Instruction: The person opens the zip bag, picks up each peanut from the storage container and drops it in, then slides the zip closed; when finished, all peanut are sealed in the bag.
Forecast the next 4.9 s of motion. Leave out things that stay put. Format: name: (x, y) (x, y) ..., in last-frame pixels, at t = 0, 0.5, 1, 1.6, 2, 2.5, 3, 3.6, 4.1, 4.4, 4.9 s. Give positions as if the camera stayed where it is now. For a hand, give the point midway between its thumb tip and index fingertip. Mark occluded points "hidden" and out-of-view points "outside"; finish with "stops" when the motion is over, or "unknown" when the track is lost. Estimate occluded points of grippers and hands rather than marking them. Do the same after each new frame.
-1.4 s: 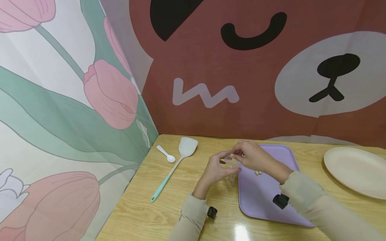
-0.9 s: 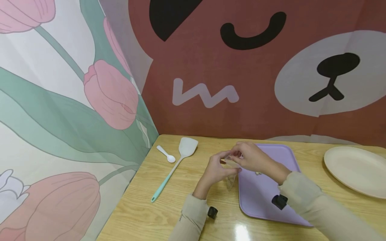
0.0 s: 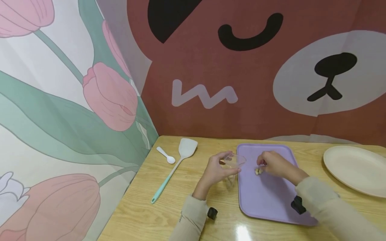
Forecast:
peanut: (260, 171) (260, 171) (262, 161) (234, 154) hidden hidden hidden hidden hidden hidden hidden
peanut: (256, 172) (256, 172) (256, 172) (256, 172) (256, 172) (256, 172) (256, 172) (256, 172) (254, 173) (254, 165) (253, 153)
right hand: (261, 169) (262, 173) (260, 165) (236, 156) (232, 159) (231, 160) (243, 154) (255, 170) (254, 172) (254, 172) (250, 157)

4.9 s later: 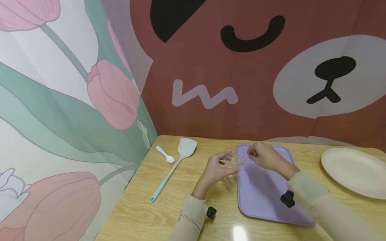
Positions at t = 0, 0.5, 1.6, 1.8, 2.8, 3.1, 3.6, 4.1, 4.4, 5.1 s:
clear zip bag: (232, 171) (231, 171) (231, 173) (236, 169) (252, 171) (251, 169) (250, 170) stops
right hand: (250, 157) (231, 157) (237, 168) (244, 161) (269, 155) (269, 156) (265, 156) (244, 158) (244, 159) (247, 160)

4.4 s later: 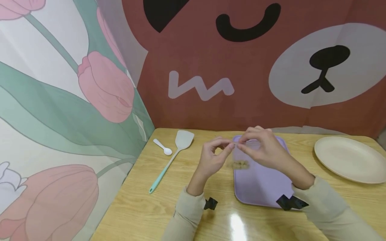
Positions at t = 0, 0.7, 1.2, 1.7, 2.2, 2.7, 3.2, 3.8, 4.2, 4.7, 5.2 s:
right hand: (239, 147) (243, 148) (246, 148) (249, 147) (252, 147) (255, 148) (258, 145) (246, 146) (235, 148) (241, 148) (262, 149)

